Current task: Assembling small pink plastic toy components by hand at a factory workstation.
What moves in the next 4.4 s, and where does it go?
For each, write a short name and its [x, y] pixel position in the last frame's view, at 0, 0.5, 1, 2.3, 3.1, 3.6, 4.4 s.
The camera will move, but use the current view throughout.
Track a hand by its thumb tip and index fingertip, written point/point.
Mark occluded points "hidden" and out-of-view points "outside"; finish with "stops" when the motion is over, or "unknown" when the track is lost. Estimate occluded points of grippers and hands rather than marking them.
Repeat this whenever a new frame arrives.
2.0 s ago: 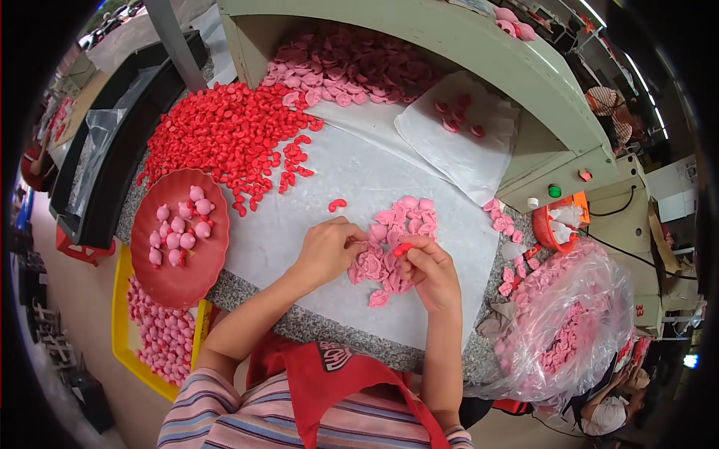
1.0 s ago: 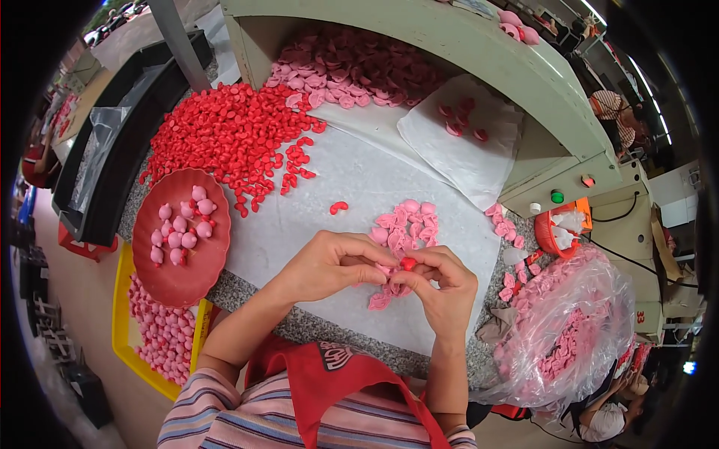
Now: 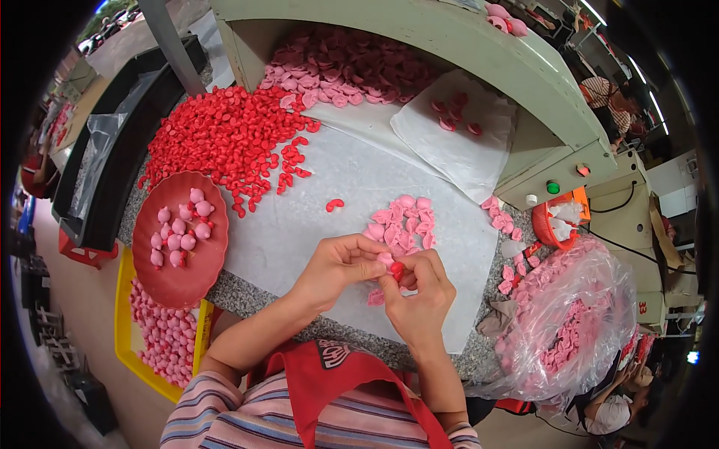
small red curved plastic piece: [397, 271] [398, 265] [474, 141] [475, 130] stops
pink plastic toy shell: [385, 260] [386, 259] hidden [470, 137] stops
small red curved plastic piece: [335, 204] [335, 204] hidden [414, 243] [403, 250] [432, 239] [452, 240]
pink plastic toy shell: hidden hidden hidden hidden [382, 252] [413, 244] [430, 222]
left hand: [380, 265]/[385, 252] [386, 264]/[386, 252] [467, 143]/[467, 140] [374, 235]/[387, 216] [363, 241]/[389, 234] [390, 230]/[401, 239] [422, 224]/[422, 213]
right hand: [386, 270]/[398, 259] [389, 265]/[401, 256] [461, 221]/[483, 203] [415, 248]/[416, 229] [404, 261]/[408, 244] [403, 246]/[417, 236] [419, 242]/[448, 223]

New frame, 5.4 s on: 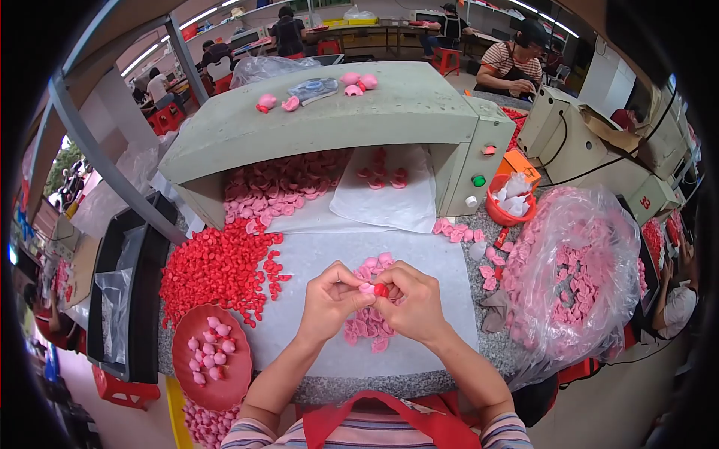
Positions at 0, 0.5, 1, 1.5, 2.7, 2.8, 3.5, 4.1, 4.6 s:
small red curved plastic piece: [381, 291] [399, 222] hidden hidden hidden hidden hidden hidden hidden
pink plastic toy shell: [367, 290] [392, 223] hidden hidden hidden hidden hidden hidden hidden
small red curved plastic piece: hidden hidden hidden [354, 245] [366, 318] [366, 317] [383, 325] [372, 320] [387, 315]
pink plastic toy shell: hidden hidden hidden [355, 302] [365, 325] [365, 324] [374, 324] [367, 319] [378, 313]
left hand: [371, 294]/[362, 284] [394, 228]/[387, 223] [328, 224]/[321, 210] [333, 302]/[331, 292] [353, 315]/[361, 311] [353, 314]/[362, 312] [369, 325]/[369, 320] [360, 324]/[361, 313] [377, 316]/[376, 307]
right hand: [375, 294]/[381, 284] [400, 254]/[411, 233] [335, 291]/[331, 283] [355, 241]/[348, 241] [367, 327]/[366, 309] [368, 328]/[366, 310] [370, 336]/[377, 316] [361, 332]/[371, 319] [380, 317]/[387, 310]

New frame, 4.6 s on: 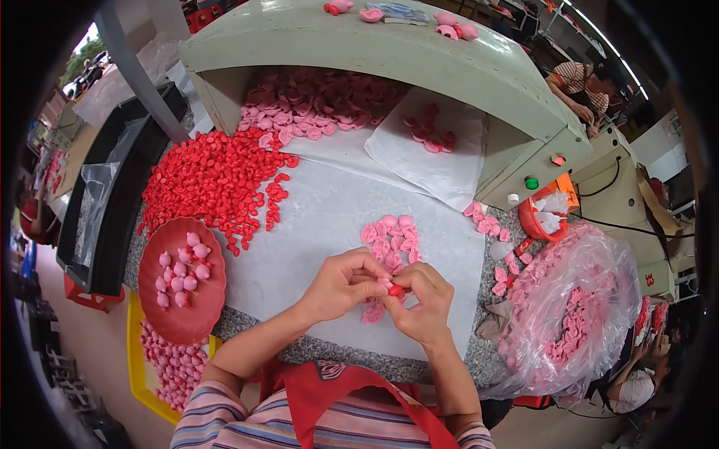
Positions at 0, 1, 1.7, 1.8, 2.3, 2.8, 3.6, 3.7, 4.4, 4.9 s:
small red curved plastic piece: hidden hidden [359, 198] [381, 221] [375, 297] [374, 295] [373, 307] [376, 304] [455, 159] [458, 151]
pink plastic toy shell: hidden hidden [341, 299] [345, 298] [366, 290] [358, 290] [361, 304] [363, 302] [429, 201] [456, 156]
left hand: [383, 288]/[386, 277] [240, 283]/[222, 262] [326, 274]/[330, 256] [344, 289]/[351, 272] [369, 280]/[367, 280] [360, 298]/[364, 278] [360, 310]/[363, 295] [362, 307]/[366, 293] [447, 158]/[448, 158] [297, 161]/[295, 147]
right hand: [386, 290]/[397, 286] [295, 231]/[292, 218] [355, 207]/[358, 197] [380, 227]/[379, 214] [372, 308]/[379, 290] [372, 305]/[377, 287] [361, 314]/[375, 299] [361, 308]/[377, 296] [432, 256]/[453, 233] [306, 243]/[299, 233]

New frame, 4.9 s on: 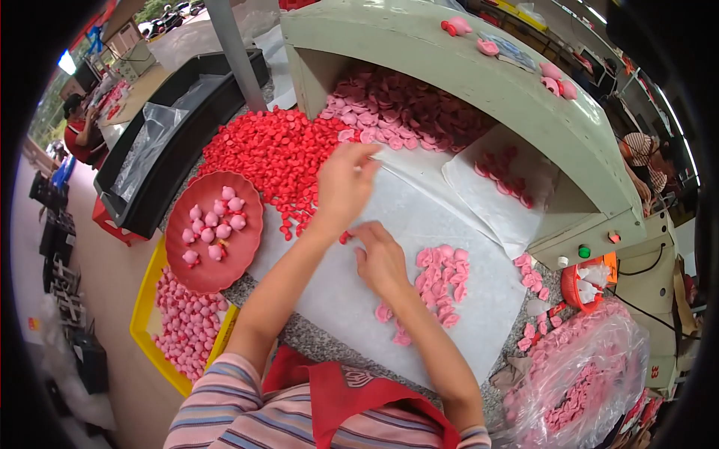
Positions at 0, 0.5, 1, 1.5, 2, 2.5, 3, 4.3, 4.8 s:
small red curved plastic piece: [345, 237] [440, 272] [416, 311] [412, 315] [419, 320] [421, 319] [423, 326] hidden hidden
pink plastic toy shell: hidden hidden [402, 293] [405, 301] [407, 310] [409, 312] [411, 317] hidden hidden
left hand: [374, 163]/[375, 149] [394, 292]/[401, 282] [405, 296]/[411, 275] [397, 308]/[411, 289] [409, 310]/[407, 303] [404, 315]/[412, 304] [407, 322]/[411, 313] [509, 174]/[511, 166] [368, 302]/[376, 291]
right hand: [359, 246]/[355, 234] [445, 271]/[441, 256] [407, 312]/[419, 299] [413, 321]/[424, 305] [409, 326]/[416, 314] [417, 321]/[421, 308] [405, 326]/[423, 317] [416, 283]/[417, 275] [379, 195]/[382, 191]

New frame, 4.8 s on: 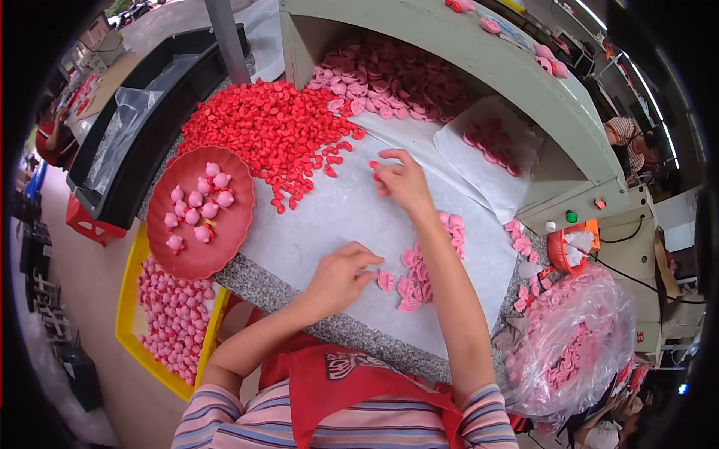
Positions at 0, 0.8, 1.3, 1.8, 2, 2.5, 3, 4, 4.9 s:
small red curved plastic piece: [374, 167] [430, 261] [446, 254] [467, 245] [469, 260] [457, 269] [453, 279] hidden hidden
pink plastic toy shell: [385, 281] [411, 264] [431, 252] [455, 237] [460, 255] [449, 264] [447, 271] hidden hidden
left hand: [370, 274]/[378, 262] [404, 275]/[418, 257] [432, 265]/[439, 247] [446, 242]/[458, 218] [449, 261]/[459, 246] [442, 272]/[446, 255] [439, 275]/[443, 261] [370, 140]/[372, 123] [416, 273]/[426, 263]
right hand: [375, 166]/[377, 162] [424, 271]/[430, 257] [448, 266]/[453, 250] [462, 255]/[477, 239] [456, 275]/[469, 257] [450, 270]/[467, 263] [442, 276]/[460, 272] [363, 188]/[358, 179] [438, 272]/[441, 256]

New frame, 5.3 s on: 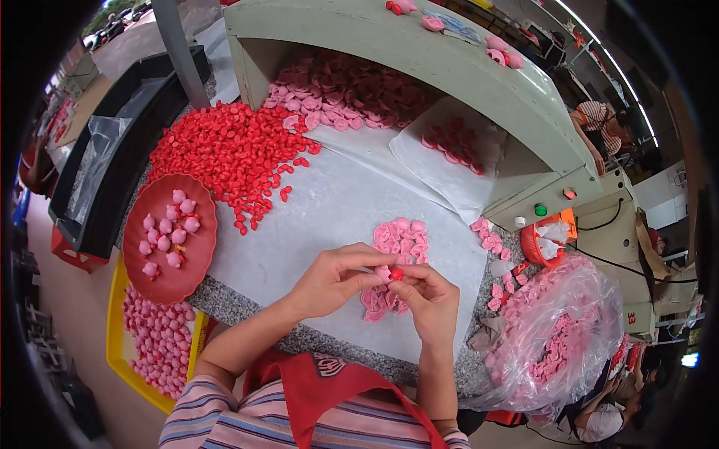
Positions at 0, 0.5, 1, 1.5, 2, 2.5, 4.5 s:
small red curved plastic piece: [397, 274] [396, 278] [405, 292] [450, 170] [448, 154] stops
pink plastic toy shell: [383, 274] [384, 273] [394, 288] [443, 169] [444, 158] stops
small red curved plastic piece: hidden hidden hidden hidden hidden [412, 236] [407, 267]
pink plastic toy shell: hidden hidden hidden hidden hidden [388, 233] [396, 261]
left hand: [377, 280]/[393, 260] [378, 279]/[388, 258] [387, 291]/[394, 279] [443, 174]/[445, 172] [288, 148]/[288, 140] [380, 227]/[383, 218] [396, 267]/[391, 257]
right hand: [393, 283]/[398, 270] [387, 287]/[399, 275] [392, 294]/[407, 285] [452, 220]/[468, 210] [296, 192]/[290, 182] [410, 242]/[409, 234] [394, 265]/[407, 260]

